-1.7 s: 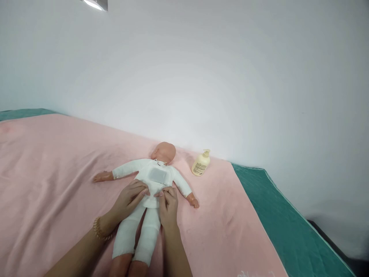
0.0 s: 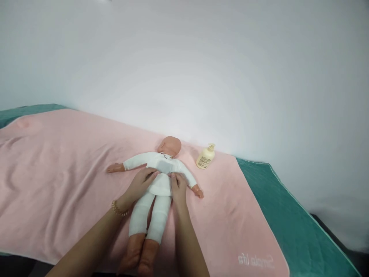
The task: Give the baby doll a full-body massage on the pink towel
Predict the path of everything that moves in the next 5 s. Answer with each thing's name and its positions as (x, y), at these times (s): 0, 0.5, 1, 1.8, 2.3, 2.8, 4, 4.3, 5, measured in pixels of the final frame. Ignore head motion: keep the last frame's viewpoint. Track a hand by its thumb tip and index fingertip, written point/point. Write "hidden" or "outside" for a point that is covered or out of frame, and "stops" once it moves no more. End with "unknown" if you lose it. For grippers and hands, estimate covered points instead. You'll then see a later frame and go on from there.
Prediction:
left hand: (157, 173)/(160, 174) (164, 156)/(164, 162) (163, 160)/(164, 161) (163, 161)/(164, 160) (155, 165)/(159, 164) (156, 179)/(157, 193) (154, 176)/(157, 183) (155, 177)/(158, 179) (157, 161)/(159, 164)
right hand: (173, 174)/(167, 176) (174, 162)/(168, 165) (169, 163)/(167, 163) (167, 163)/(165, 161) (176, 173)/(169, 172) (166, 188)/(161, 195) (169, 180)/(161, 184) (171, 180)/(164, 179) (178, 173)/(171, 172)

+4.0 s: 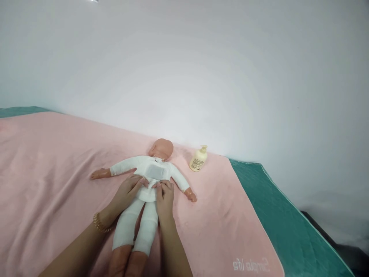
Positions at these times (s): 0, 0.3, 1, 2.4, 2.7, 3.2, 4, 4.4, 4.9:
left hand: (144, 179)/(147, 186) (144, 180)/(148, 182) (146, 163)/(149, 166) (153, 161)/(155, 163) (154, 162)/(154, 163) (145, 170)/(149, 172) (149, 187)/(146, 197) (147, 186)/(148, 190) (147, 186)/(150, 186)
right hand: (160, 183)/(152, 187) (161, 183)/(155, 182) (169, 175)/(162, 175) (162, 163)/(158, 164) (161, 163)/(157, 163) (168, 167)/(161, 166) (156, 189)/(148, 197) (160, 184)/(151, 188) (162, 183)/(155, 183)

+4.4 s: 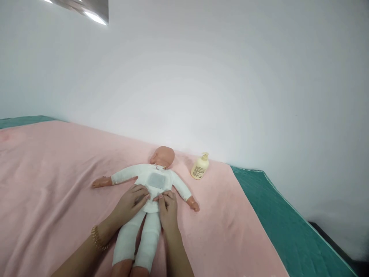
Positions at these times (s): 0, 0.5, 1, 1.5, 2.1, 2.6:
left hand: (148, 195)/(150, 199) (148, 195)/(151, 195) (148, 194)/(151, 187) (154, 167)/(156, 173) (156, 169)/(157, 172) (157, 171)/(157, 173)
right hand: (161, 193)/(153, 198) (164, 193)/(156, 192) (163, 193)/(158, 190) (171, 174)/(165, 176) (165, 174)/(161, 176) (163, 175)/(159, 175)

